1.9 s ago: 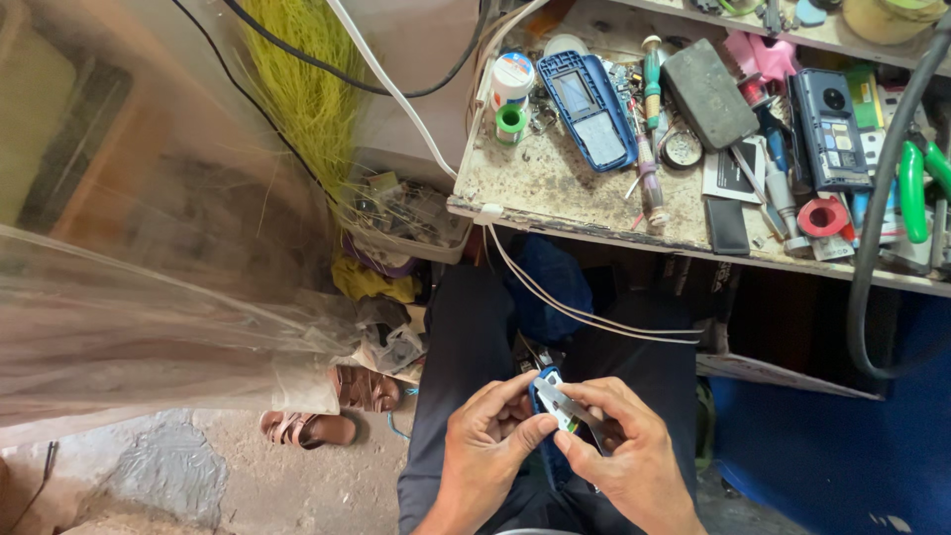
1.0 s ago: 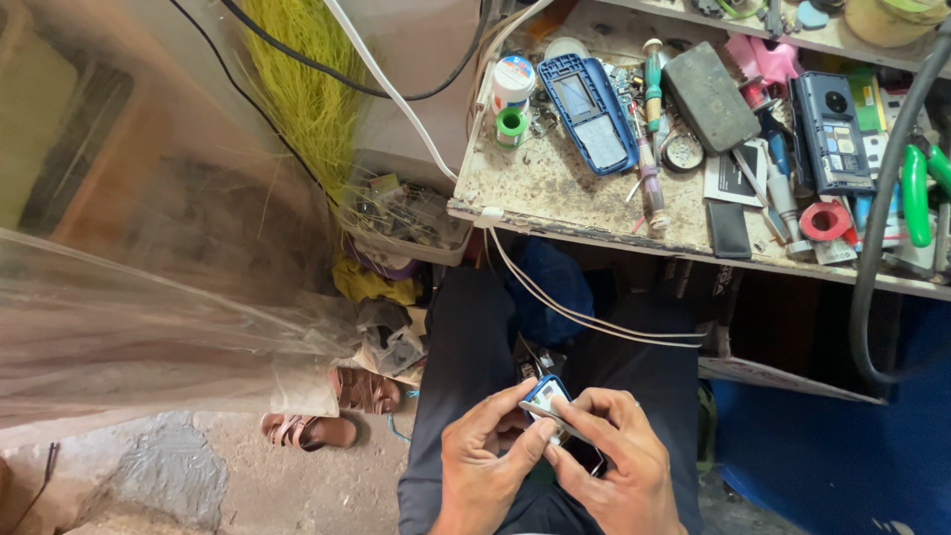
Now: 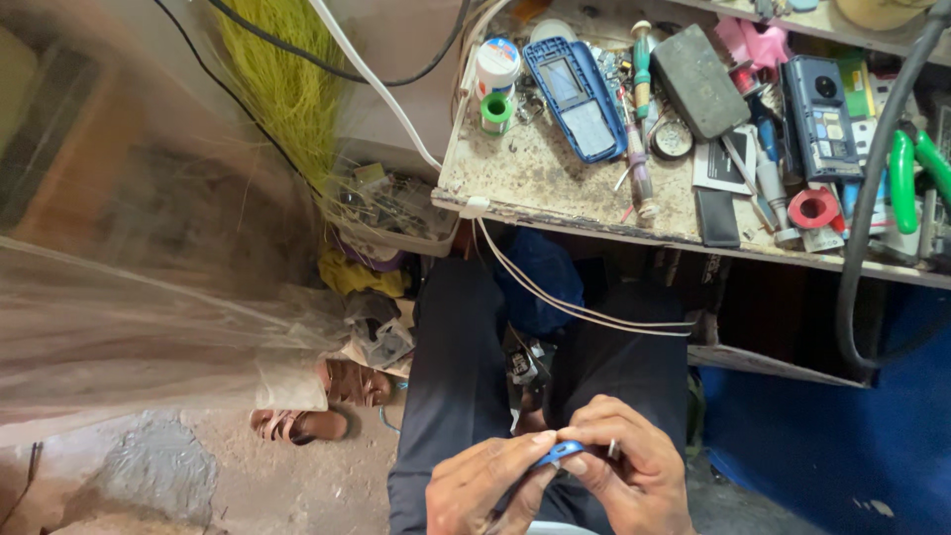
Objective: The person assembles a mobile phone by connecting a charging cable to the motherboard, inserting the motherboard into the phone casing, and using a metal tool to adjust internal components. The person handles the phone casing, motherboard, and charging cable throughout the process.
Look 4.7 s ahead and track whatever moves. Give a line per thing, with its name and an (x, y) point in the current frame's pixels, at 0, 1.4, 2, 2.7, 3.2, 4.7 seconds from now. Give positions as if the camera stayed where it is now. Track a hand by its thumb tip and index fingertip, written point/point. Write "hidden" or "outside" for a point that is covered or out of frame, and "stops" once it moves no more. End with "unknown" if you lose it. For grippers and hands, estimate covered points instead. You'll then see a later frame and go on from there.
blue phone body with motherboard and screen: (547, 464) (565, 425) (576, 401) (622, 399) (636, 347) (603, 344)
metal tweezers: (611, 449) (599, 365) (642, 356) (668, 367) (688, 354) (655, 356)
left hand: (553, 467)/(541, 439) (563, 408)/(567, 390) (596, 424)/(585, 362) (619, 402)/(604, 331) (665, 383)/(647, 338) (586, 315)/(587, 289)
right hand: (563, 466)/(566, 441) (574, 395)/(562, 378) (605, 389)/(603, 377) (655, 400)/(642, 390) (662, 382)/(649, 373) (627, 387)/(617, 367)

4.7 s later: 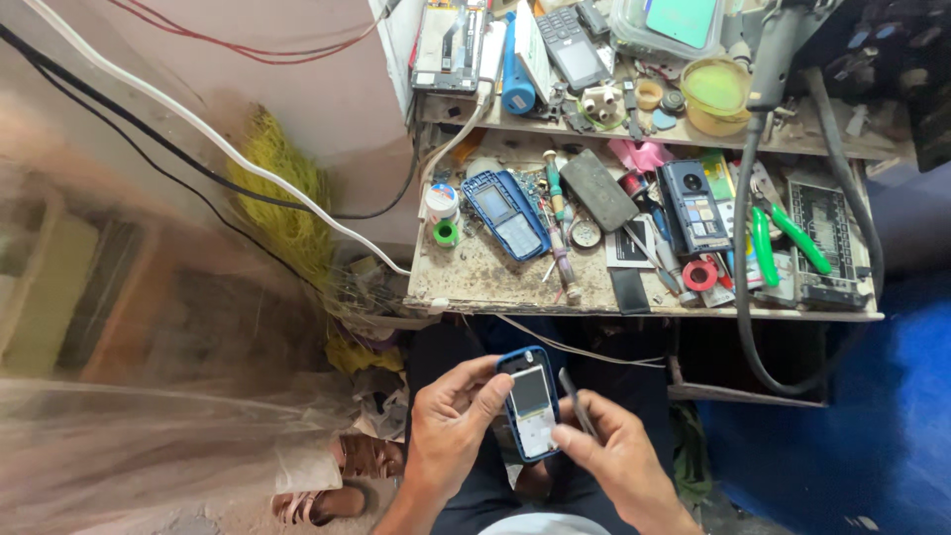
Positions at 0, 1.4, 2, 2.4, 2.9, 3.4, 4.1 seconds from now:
blue phone body with motherboard and screen: (530, 403) (543, 432) (536, 438) (535, 439) (531, 439) (523, 433) (526, 381)
metal tweezers: (578, 406) (565, 370) (551, 371) (549, 373) (545, 368) (551, 391) (567, 372)
left hand: (506, 384)/(511, 361) (530, 415)/(525, 392) (515, 415)/(513, 395) (517, 417)/(513, 397) (514, 413)/(510, 395) (518, 421)/(515, 400) (517, 407)/(521, 396)
right hand: (558, 435)/(551, 418) (551, 394)/(545, 384) (548, 396)/(530, 382) (536, 395)/(527, 386) (540, 399)/(532, 387) (538, 418)/(532, 407) (551, 401)/(544, 391)

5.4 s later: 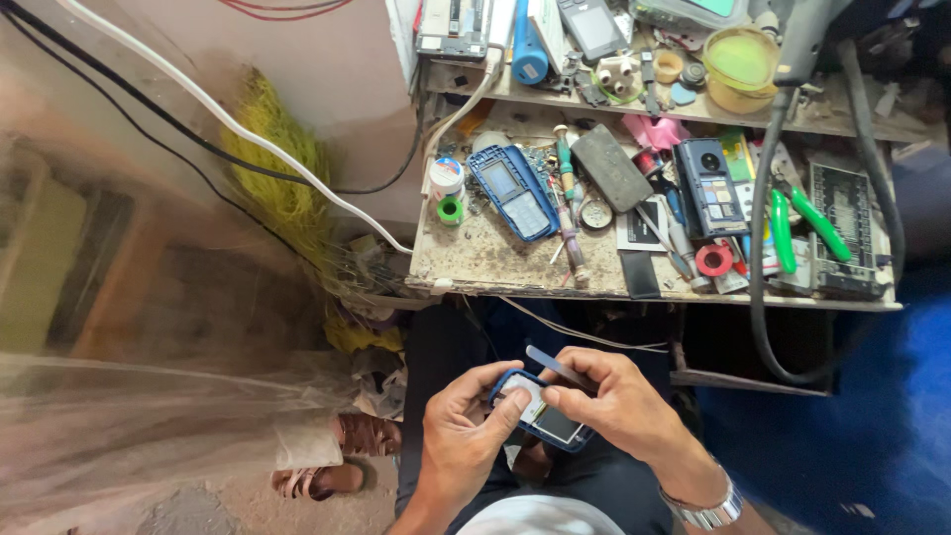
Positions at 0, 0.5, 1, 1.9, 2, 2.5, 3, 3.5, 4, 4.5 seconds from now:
blue phone body with motherboard and screen: (541, 412) (531, 404) (532, 412) (531, 419) (528, 418) (526, 399) (534, 365) (519, 369) (505, 364) (505, 371)
metal tweezers: (559, 369) (560, 377) (566, 382) (560, 364) (557, 365) (556, 346) (586, 323) (590, 328) (568, 366) (557, 378)
left hand: (525, 397)/(524, 369) (537, 409)/(534, 387) (525, 396)/(517, 370) (517, 378)/(522, 367) (515, 375)/(520, 366) (514, 386)/(519, 379) (513, 398)/(507, 363) (489, 390)/(492, 362) (510, 379)/(459, 316) (438, 350)/(465, 321)
right hand: (546, 396)/(543, 389) (547, 398)/(536, 382) (545, 402)/(538, 392) (547, 386)/(542, 384) (543, 388)/(541, 388) (545, 368)/(540, 365) (576, 348)/(568, 326) (569, 352)/(566, 343) (546, 401)/(548, 384) (535, 415)/(541, 392)

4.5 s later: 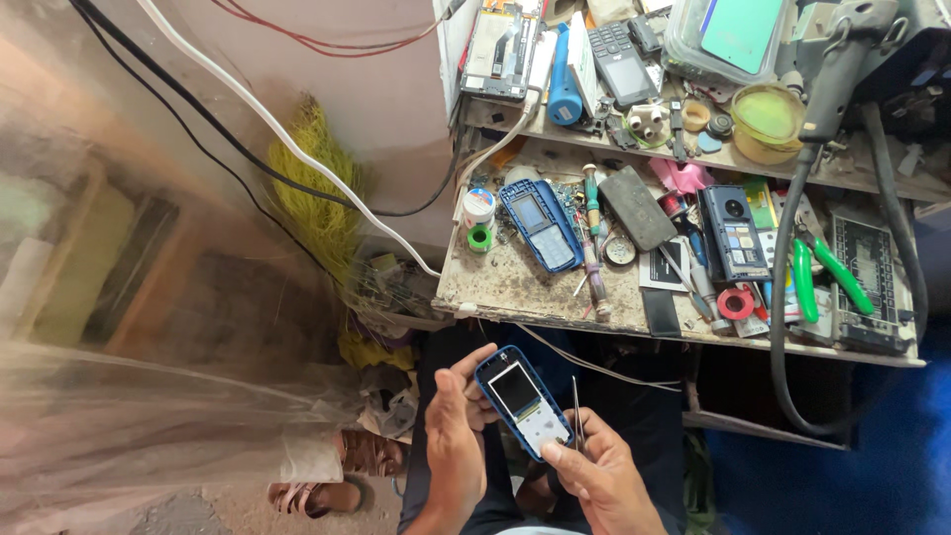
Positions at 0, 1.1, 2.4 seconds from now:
blue phone body with motherboard and screen: (525, 403) (530, 429) (473, 372)
metal tweezers: (576, 413) (657, 342) (530, 277)
blue phone front casing: (539, 226) (539, 226) (565, 191)
left hand: (462, 377)/(489, 349) (540, 444)/(528, 383) (473, 390)/(467, 325)
right hand: (552, 449)/(558, 426) (598, 364)/(634, 321) (581, 219)/(589, 212)

